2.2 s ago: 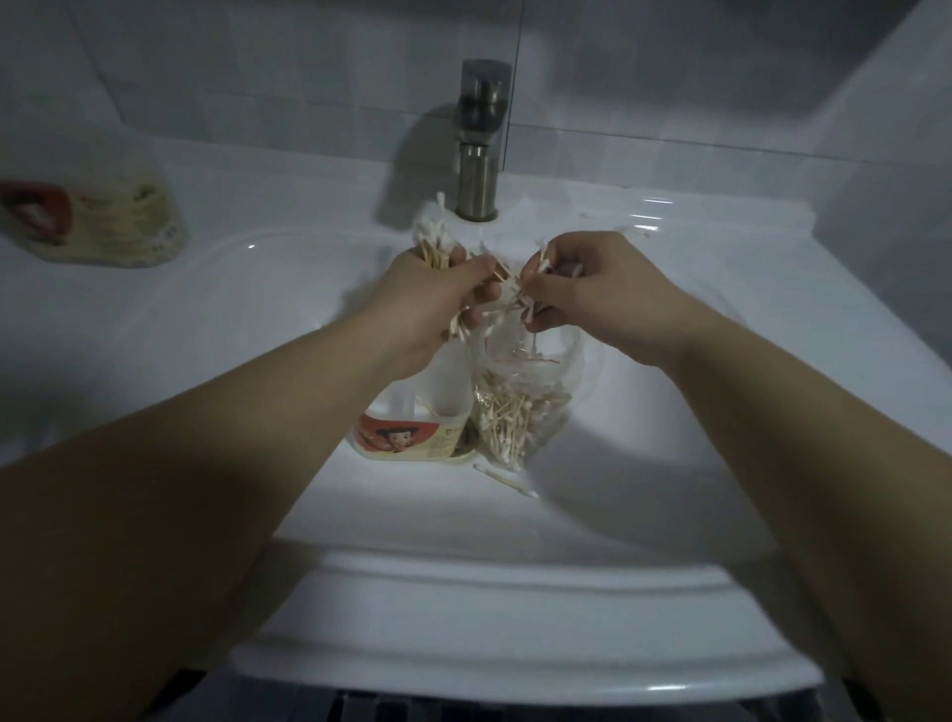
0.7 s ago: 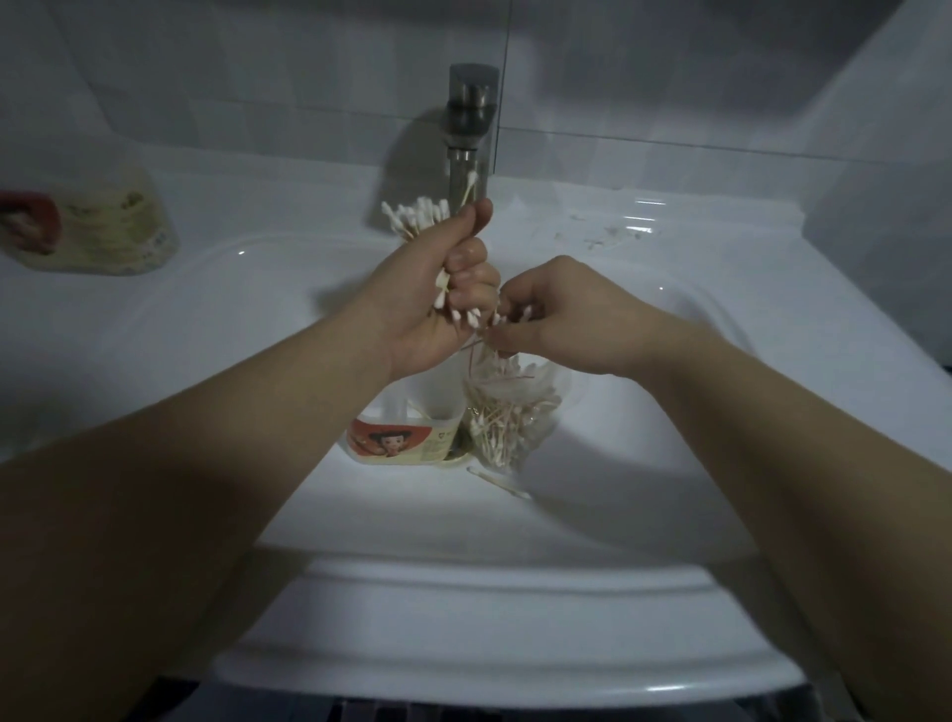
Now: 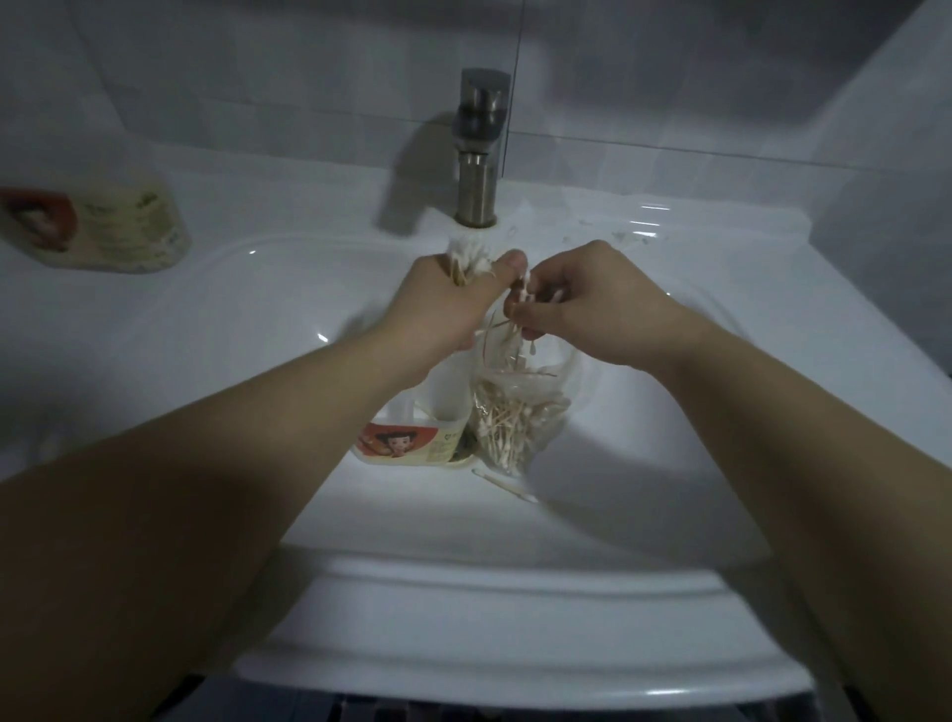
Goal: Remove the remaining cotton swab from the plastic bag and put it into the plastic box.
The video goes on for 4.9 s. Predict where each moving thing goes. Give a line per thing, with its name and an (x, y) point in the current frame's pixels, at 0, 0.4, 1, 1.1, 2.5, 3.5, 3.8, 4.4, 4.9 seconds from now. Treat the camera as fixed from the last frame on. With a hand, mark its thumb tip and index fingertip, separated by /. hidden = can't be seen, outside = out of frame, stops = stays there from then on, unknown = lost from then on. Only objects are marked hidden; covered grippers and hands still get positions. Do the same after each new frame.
large bundle of cotton swabs: (470, 268) (493, 288) (495, 301) (497, 304) (429, 240) (496, 309) (492, 300) (485, 296) (488, 287)
few cotton swabs: (525, 304) (558, 261) (550, 255) (549, 256) (532, 296) (548, 270) (552, 274) (545, 274) (554, 282)
left hand: (516, 250)/(499, 292) (531, 291)/(522, 319) (524, 302)/(522, 338) (522, 306)/(522, 341) (459, 226)/(465, 249) (527, 315)/(521, 347) (521, 309)/(518, 328) (540, 289)/(532, 329) (520, 305)/(510, 321)
right hand: (511, 303)/(523, 323) (560, 255)/(554, 273) (550, 245)/(567, 273) (546, 249)/(566, 277) (524, 289)/(539, 311) (544, 271)/(549, 282) (542, 274)/(548, 285) (530, 280)/(526, 264) (539, 274)/(531, 280)

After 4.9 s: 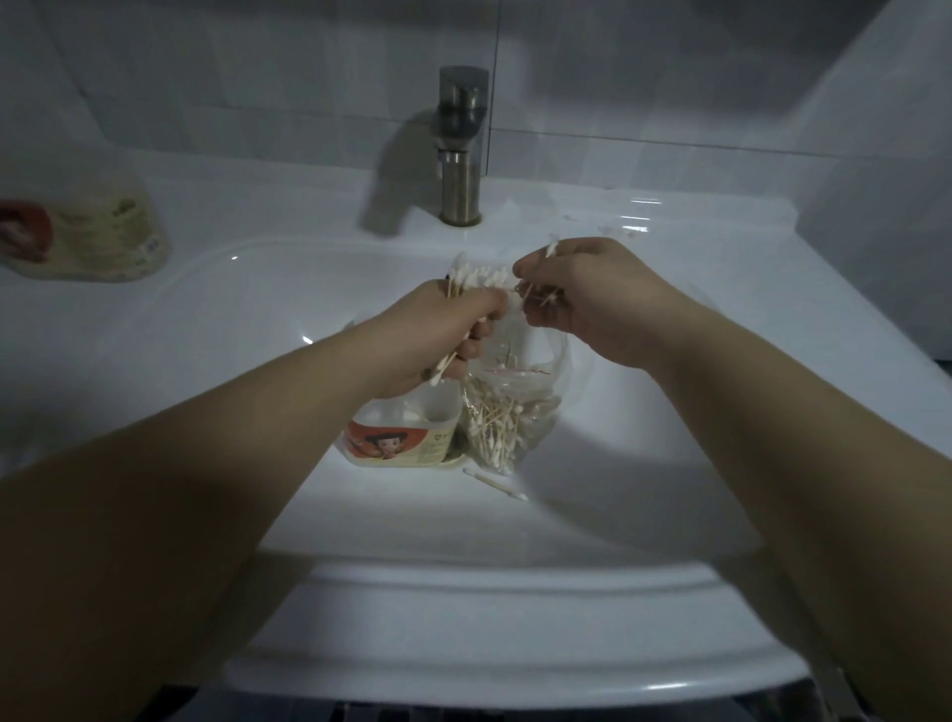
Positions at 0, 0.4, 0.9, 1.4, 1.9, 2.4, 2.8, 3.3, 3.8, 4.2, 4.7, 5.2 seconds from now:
large bundle of cotton swabs: (472, 286) (468, 283) (438, 262) (437, 267) (465, 287) (455, 279) (453, 274) (461, 281) (467, 284) (473, 286) (473, 291) (470, 296)
few cotton swabs: (538, 278) (532, 283) (525, 288) (520, 295) (512, 316) (504, 286) hidden hidden hidden hidden hidden hidden
left hand: (505, 302)/(495, 319) (500, 299)/(502, 315) (483, 249)/(467, 277) (475, 246)/(479, 286) (512, 319)/(510, 320) (485, 298)/(495, 288) (480, 273)/(485, 295) (498, 276)/(489, 304) (502, 284)/(503, 308) (512, 288)/(510, 320) (516, 282)/(506, 312) (513, 296)/(511, 320)
right hand: (523, 271)/(515, 277) (517, 272)/(519, 293) (510, 298)/(507, 300) (511, 270)/(498, 283) (520, 291)/(503, 282) (533, 293)/(526, 274) (541, 282)/(528, 268) (550, 281)/(516, 261) (545, 290)/(525, 267) (519, 265)/(511, 259) (525, 258)/(500, 214) (498, 257)/(492, 281)

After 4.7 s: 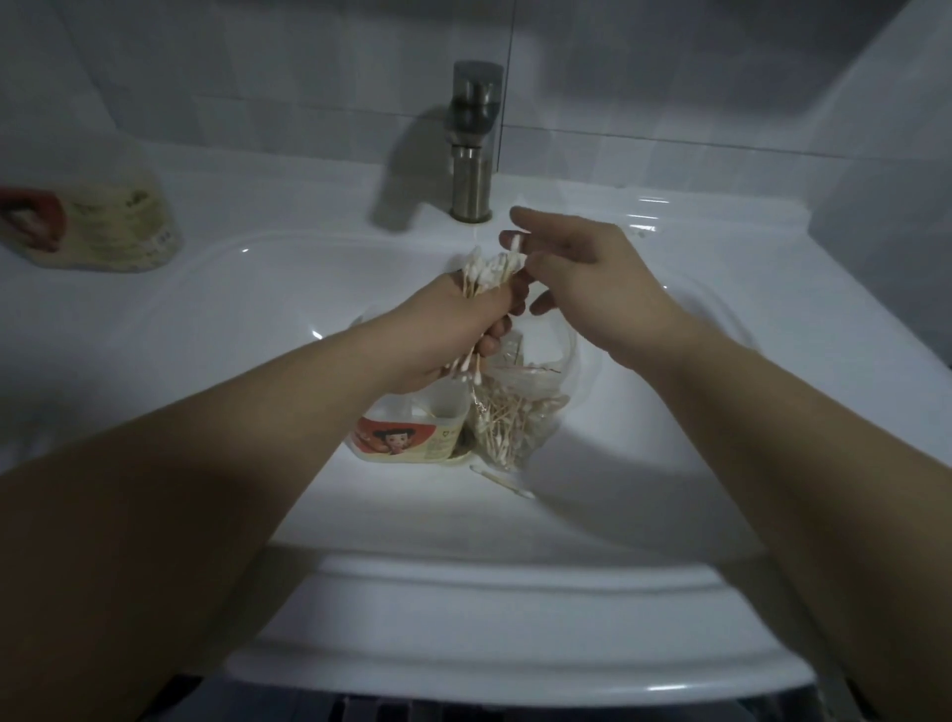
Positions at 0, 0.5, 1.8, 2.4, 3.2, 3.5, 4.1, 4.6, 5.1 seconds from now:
large bundle of cotton swabs: (483, 287) (481, 293) (418, 252) (456, 271) (458, 278) (452, 278) (471, 302) (466, 302) (450, 285)
left hand: (527, 280)/(517, 310) (524, 293)/(521, 318) (450, 232)/(463, 255) (502, 251)/(499, 286) (509, 254)/(502, 298) (484, 258)/(495, 288) (507, 290)/(520, 297) (502, 290)/(510, 296) (473, 243)/(486, 275)
right hand: (536, 255)/(512, 211) (509, 254)/(503, 278) (506, 293)/(501, 315) (506, 309)/(505, 332) (523, 273)/(511, 247) (477, 310)/(486, 240) (474, 372)/(472, 236) (465, 352)/(475, 229) (514, 384)/(491, 353)

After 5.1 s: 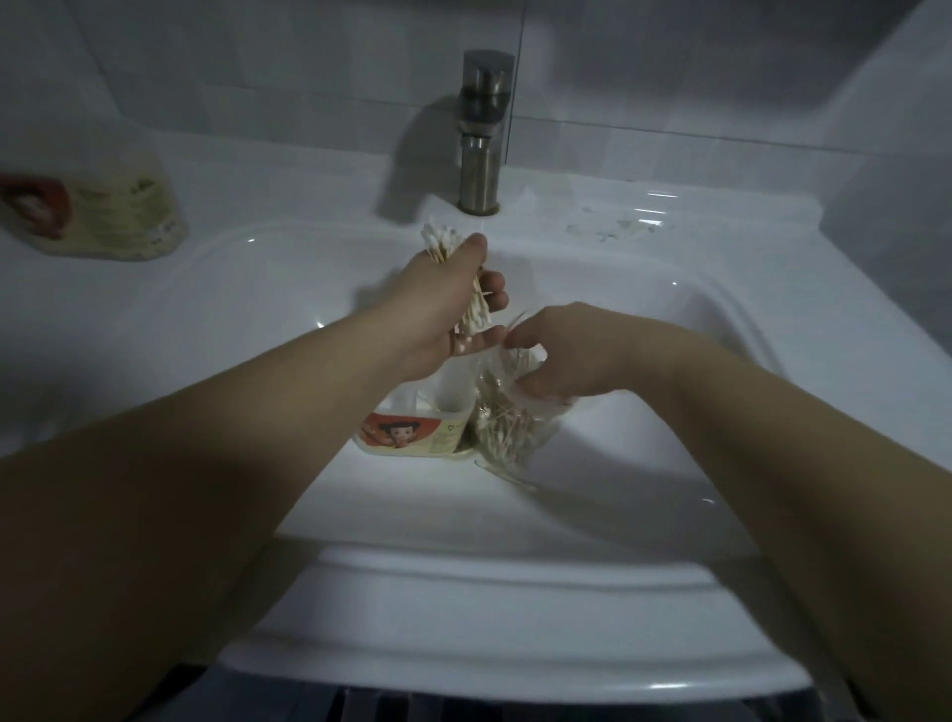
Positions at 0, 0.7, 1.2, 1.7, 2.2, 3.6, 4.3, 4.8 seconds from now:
large bundle of cotton swabs: (458, 278) (471, 287) (472, 291) (485, 288) (488, 296) (479, 268) (454, 248) (504, 283)
small bunch of cotton swabs: hidden hidden (517, 367) (539, 317) (553, 301) (535, 279) (548, 290) (556, 289)
clear plastic bag of swabs: (516, 412) (500, 426) (505, 418) (523, 395) (527, 381) (527, 390) stops
left hand: (482, 235)/(494, 268) (502, 261)/(501, 282) (503, 266)/(506, 282) (505, 291)/(495, 310) (508, 297)/(496, 315) (517, 241)/(532, 274) (496, 235)/(484, 257) (540, 306)/(542, 293)
right hand: (521, 379)/(498, 347) (506, 401)/(517, 405) (514, 373)/(537, 388) (522, 316)/(522, 325) (562, 289)/(540, 291) (554, 260)/(544, 256) (569, 269)/(553, 272) (547, 293)/(537, 284)

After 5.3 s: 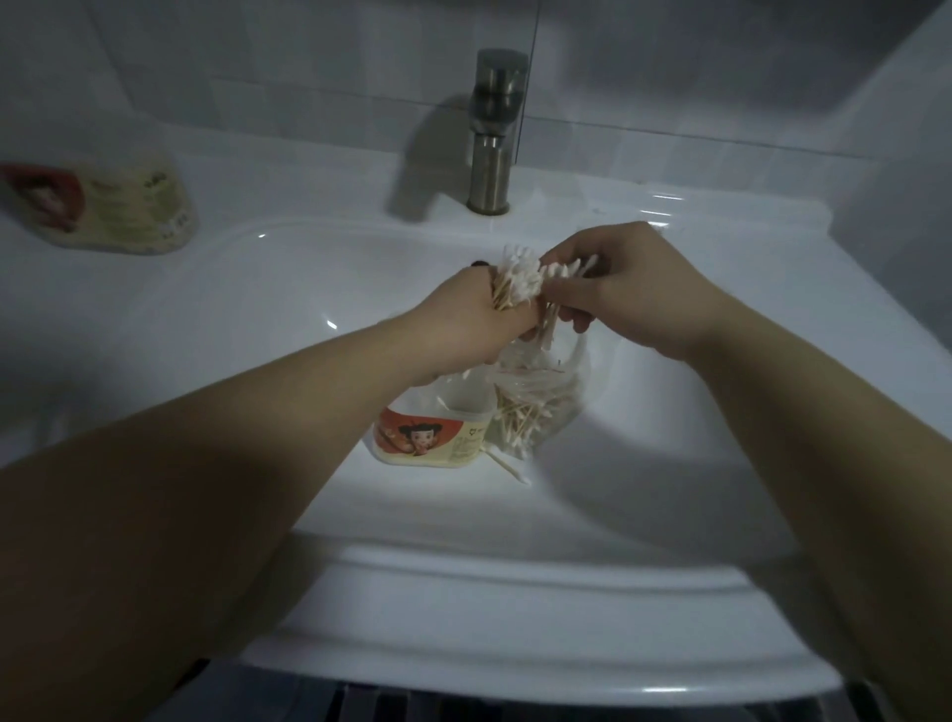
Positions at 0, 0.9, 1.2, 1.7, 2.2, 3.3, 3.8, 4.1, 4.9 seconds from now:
large bundle of cotton swabs: (515, 284) (495, 268) (510, 281) (501, 266) (507, 279) (495, 275) (450, 245) (465, 253) (467, 241)
small bunch of cotton swabs: (562, 286) (567, 320) (567, 276) (570, 273) (549, 281) hidden hidden hidden hidden
left hand: (542, 299)/(539, 318) (521, 267)/(514, 291) (542, 286)/(526, 324) (531, 260)/(525, 300) (540, 285)/(549, 290) (527, 267)/(531, 281) (474, 210)/(477, 225) (513, 221)/(502, 258) (494, 215)/(503, 247)
right hand: (557, 284)/(545, 277) (550, 305)/(557, 317) (563, 258)/(567, 273) (564, 253)/(566, 265) (552, 252)/(546, 246) (533, 243)/(521, 212) (508, 324)/(518, 349) (524, 271)/(525, 300) (478, 311)/(486, 338)

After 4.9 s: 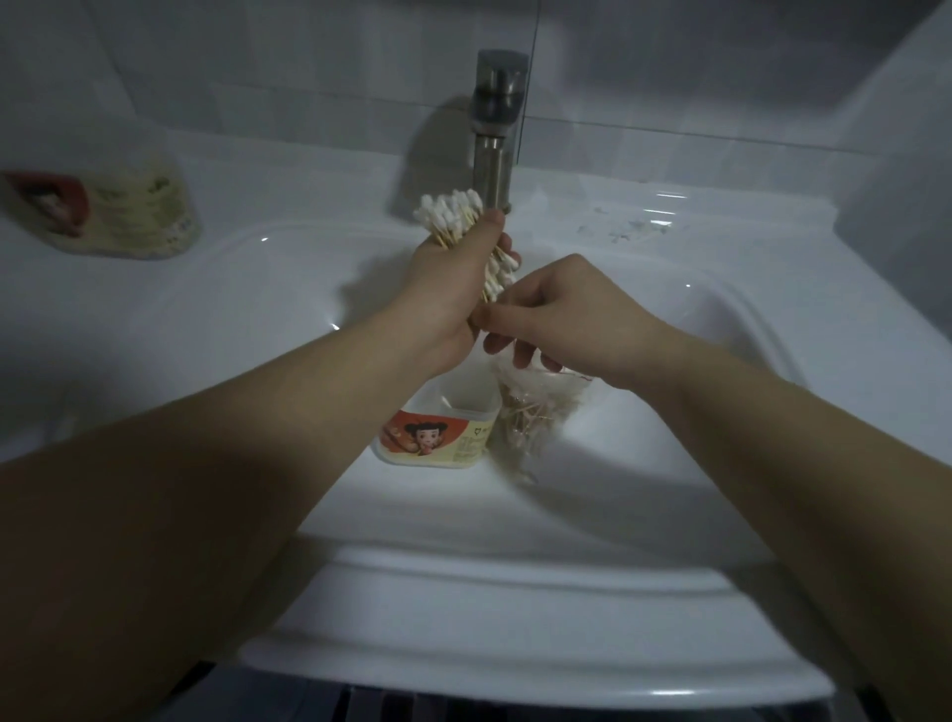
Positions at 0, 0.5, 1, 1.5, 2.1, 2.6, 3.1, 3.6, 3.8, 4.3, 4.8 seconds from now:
large bundle of cotton swabs: (469, 243) (405, 234) (485, 266) (502, 295) (506, 281) (502, 303) (473, 279) (482, 279) (489, 288) (505, 302) (510, 311)
left hand: (495, 216)/(504, 248) (434, 214)/(436, 232) (535, 260)/(530, 270) (542, 290)/(556, 285) (543, 291)/(560, 286) (529, 315)/(554, 308) (515, 275)/(512, 273) (523, 255)/(518, 272) (534, 270)/(527, 282) (549, 292)/(543, 309) (557, 307)/(549, 322)
right hand: (480, 312)/(488, 339) (504, 333)/(514, 353) (516, 303)/(525, 330) (490, 381)/(500, 204) (481, 352)/(489, 208) (486, 387)/(476, 213) (492, 324)/(514, 208) (533, 382)/(544, 396) (537, 389)/(522, 390) (545, 383)/(539, 381) (543, 377)/(554, 382)

